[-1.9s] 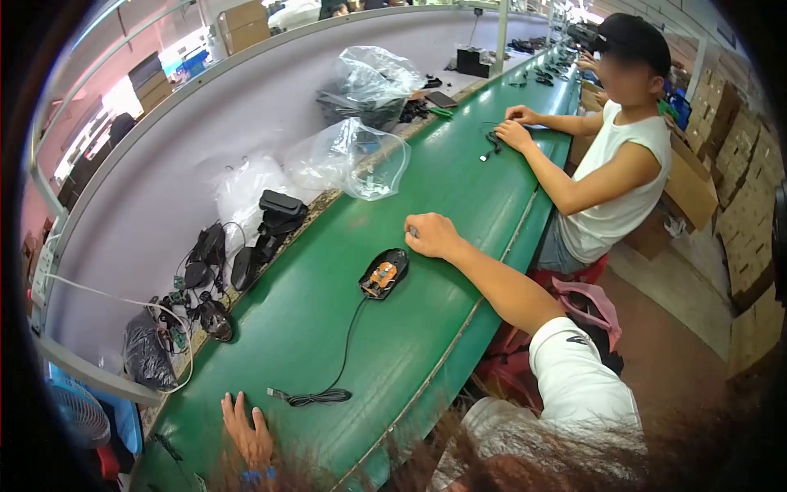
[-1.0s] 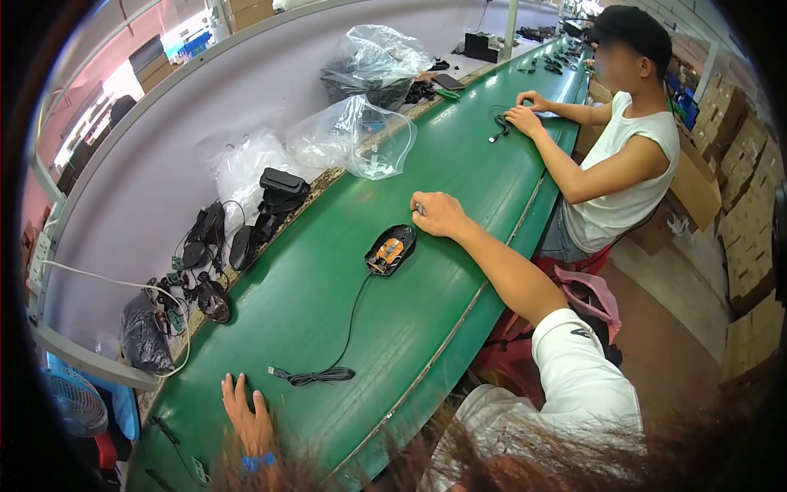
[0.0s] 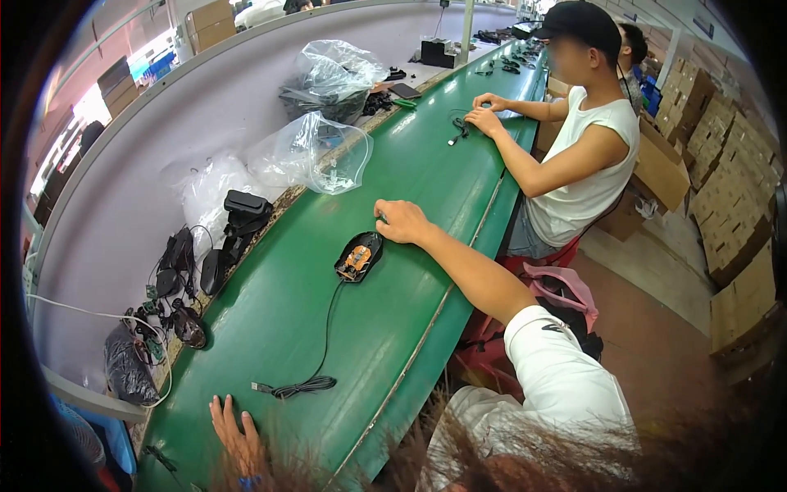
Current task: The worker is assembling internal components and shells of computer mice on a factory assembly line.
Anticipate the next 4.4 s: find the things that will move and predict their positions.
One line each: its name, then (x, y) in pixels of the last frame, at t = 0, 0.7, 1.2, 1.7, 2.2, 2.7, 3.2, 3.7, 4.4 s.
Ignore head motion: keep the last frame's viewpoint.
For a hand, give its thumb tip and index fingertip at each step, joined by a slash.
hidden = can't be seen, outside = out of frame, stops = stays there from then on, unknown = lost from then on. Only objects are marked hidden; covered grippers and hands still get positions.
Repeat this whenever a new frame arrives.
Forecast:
black mouse bottom shell: hidden hidden hidden hidden hidden outside outside outside (265, 402)
right hand: (380, 223)/(379, 213) (420, 129)/(418, 130) (420, 103)/(416, 92) (418, 104)/(414, 91) (420, 129)/(415, 109) (424, 159)/(415, 146) (351, 230)/(336, 222) (381, 172)/(375, 167) (309, 385)/(290, 386)

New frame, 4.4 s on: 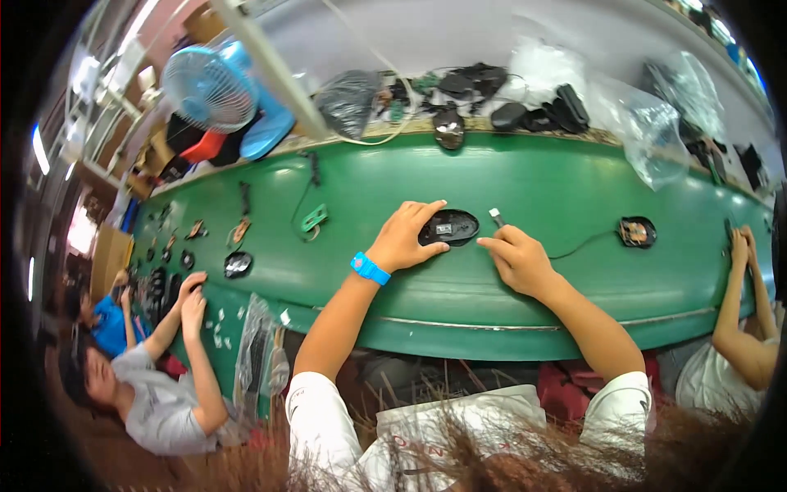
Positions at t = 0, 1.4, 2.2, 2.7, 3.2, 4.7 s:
black mouse bottom shell: (449, 228) (477, 242) (503, 255) stops
mouse circuit board with USB cable: (315, 219) (315, 219) (315, 219) (315, 219) hidden (436, 230)
small clear plastic lens: hidden (510, 245) (529, 225) (649, 159) hidden hidden
left hand: (445, 249)/(443, 207) (464, 286)/(475, 251) (424, 227)/(428, 207) (407, 222)/(413, 203) (359, 204)/(358, 183) (429, 254)/(435, 218)
right hand: (493, 256)/(482, 241) (519, 251)/(514, 241) (531, 228)/(531, 218) (640, 164)/(647, 154) (622, 216)/(620, 213) (440, 267)/(444, 239)

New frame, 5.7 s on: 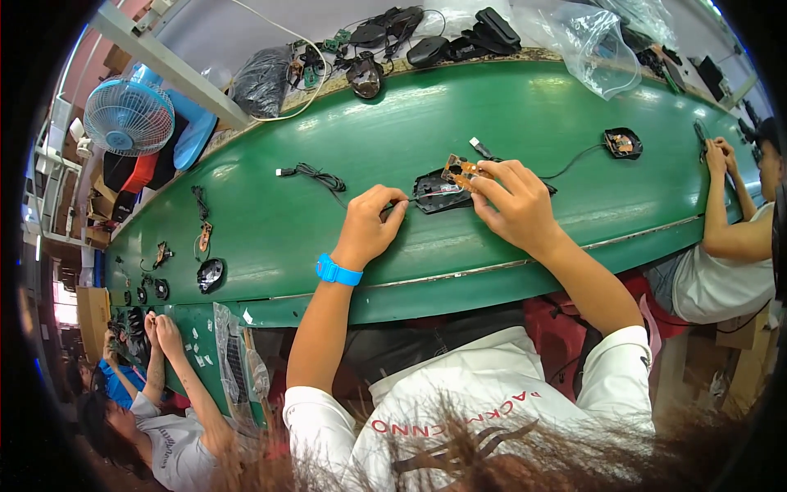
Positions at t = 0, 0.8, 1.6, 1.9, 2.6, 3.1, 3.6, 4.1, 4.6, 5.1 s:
black mouse bottom shell: (441, 192) (441, 192) (441, 192) (441, 192) (441, 192) (478, 195) (480, 189) (485, 187) stops
mouse circuit board with USB cable: (462, 173) (472, 170) (467, 178) (469, 187) (483, 188) (489, 191) (486, 187) (481, 189) (474, 193) (484, 197)
left hand: (406, 204)/(401, 200) (412, 192)/(410, 188) (420, 201)/(420, 197) (426, 200)/(425, 195) (431, 204)/(431, 197) (456, 233)/(461, 204) (467, 231)/(469, 202) (471, 233)/(474, 204) (459, 236)/(473, 208) (456, 242)/(472, 217)
right hand: (481, 194)/(479, 183) (488, 189)/(489, 178) (483, 199)/(483, 187) (485, 208)/(484, 198) (499, 209)/(497, 199) (506, 206)/(499, 188) (506, 199)/(498, 180) (505, 203)/(487, 193) (500, 206)/(479, 201) (511, 218)/(492, 202)

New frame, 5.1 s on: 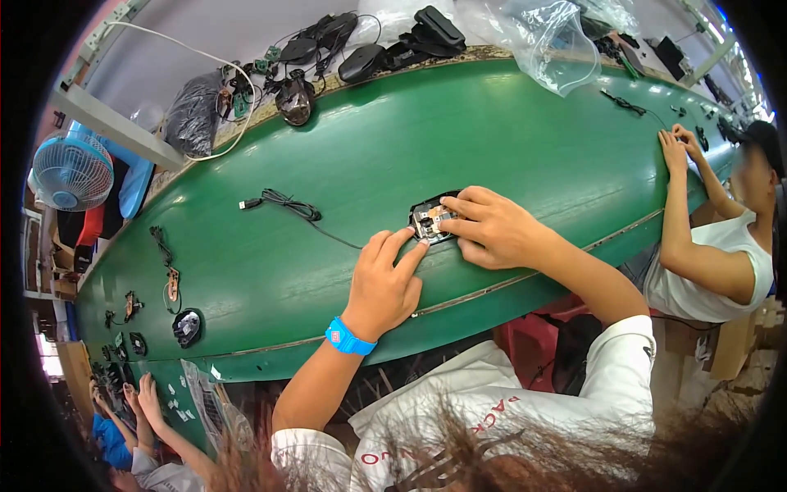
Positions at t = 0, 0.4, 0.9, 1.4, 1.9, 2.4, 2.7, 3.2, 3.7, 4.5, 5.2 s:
black mouse bottom shell: (435, 219) (449, 208) (454, 196) (458, 196) (474, 195) (481, 202) (478, 200) (481, 194) (482, 194) (493, 193) (499, 193)
mouse circuit board with USB cable: (434, 221) (444, 219) (452, 215) (453, 214) (466, 207) (467, 210) (469, 210) (475, 210) (477, 209) (485, 205) (491, 203)
left hand: (409, 274)/(423, 246) (414, 258)/(432, 236) (416, 264)/(436, 245) (415, 265)/(443, 241) (425, 256)/(452, 233) (429, 254)/(453, 231) (426, 253)/(454, 232) (430, 261)/(456, 238) (437, 262)/(463, 237) (444, 254)/(468, 232) (450, 246)/(476, 228)
right hand: (466, 239)/(443, 226) (476, 246)/(455, 225) (488, 239)/(475, 223) (487, 239)/(472, 217) (495, 234)/(483, 216) (493, 230)/(482, 219) (507, 227)/(491, 219) (513, 231)/(496, 221) (511, 228)/(496, 215) (510, 227)/(499, 220) (518, 201)/(508, 191)

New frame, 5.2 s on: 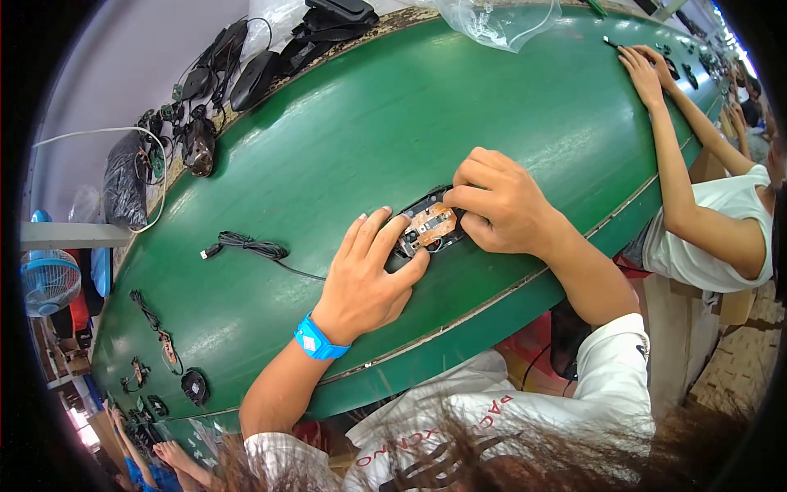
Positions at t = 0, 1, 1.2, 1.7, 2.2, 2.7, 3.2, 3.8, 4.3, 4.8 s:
black mouse bottom shell: (428, 225) (429, 226) (433, 223) (439, 226) (445, 225) (462, 221) (493, 217) stops
mouse circuit board with USB cable: (428, 226) (426, 228) (430, 224) (436, 227) (448, 220) (462, 216) (483, 213) stops
left hand: (395, 276)/(419, 254) (383, 270)/(398, 249) (388, 255)/(393, 244) (397, 245)/(400, 236) (420, 246)/(439, 224) (426, 247)/(444, 221) (442, 316)/(459, 293) (428, 366)/(462, 349) (433, 371)/(468, 358) (228, 366)/(200, 344)
right hand: (469, 207)/(452, 201) (467, 231)/(444, 230) (470, 229)/(448, 228) (461, 228)/(461, 226) (467, 217)/(461, 220) (484, 174)/(476, 181) (488, 138)/(480, 133) (513, 70)/(510, 46) (503, 40)/(507, 41) (478, 32)/(484, 34)

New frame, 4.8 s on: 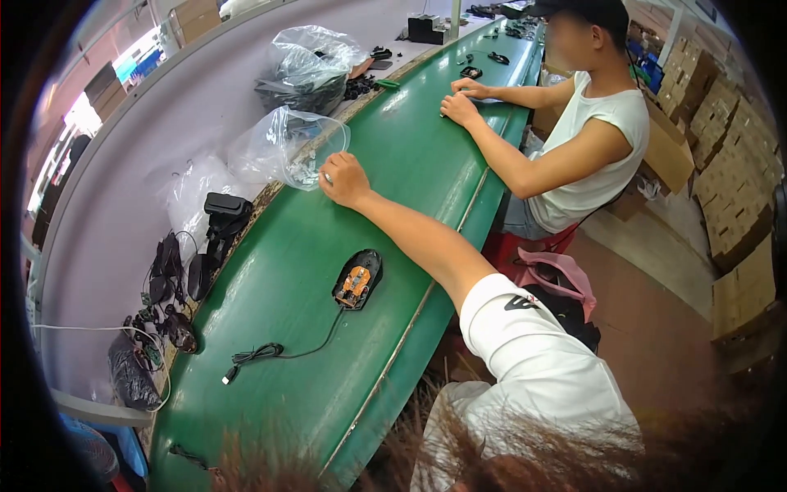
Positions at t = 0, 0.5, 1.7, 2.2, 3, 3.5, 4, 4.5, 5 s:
mouse circuit board with USB cable: (215, 475) (215, 475) (215, 475) (215, 475) (215, 475) (213, 477) (239, 474) (241, 428) (271, 414)
small clear plastic lens: (327, 178) (285, 261) (321, 370) (311, 352) hidden hidden hidden hidden hidden
left hand: (271, 490)/(240, 478) (278, 490)/(241, 481) (320, 451)/(282, 441) (322, 454)/(282, 445) (247, 469)/(223, 464) (219, 463)/(207, 463) (248, 459)/(248, 453) (287, 458)/(278, 456) (310, 458)/(300, 457)
right hand: (320, 176)/(325, 173) (293, 259)/(290, 255) (325, 363)/(316, 364) (315, 348)/(312, 342) (322, 254)/(314, 249) (319, 272)/(310, 270) (274, 455)/(259, 456) (271, 411)/(260, 412) (304, 398)/(295, 398)

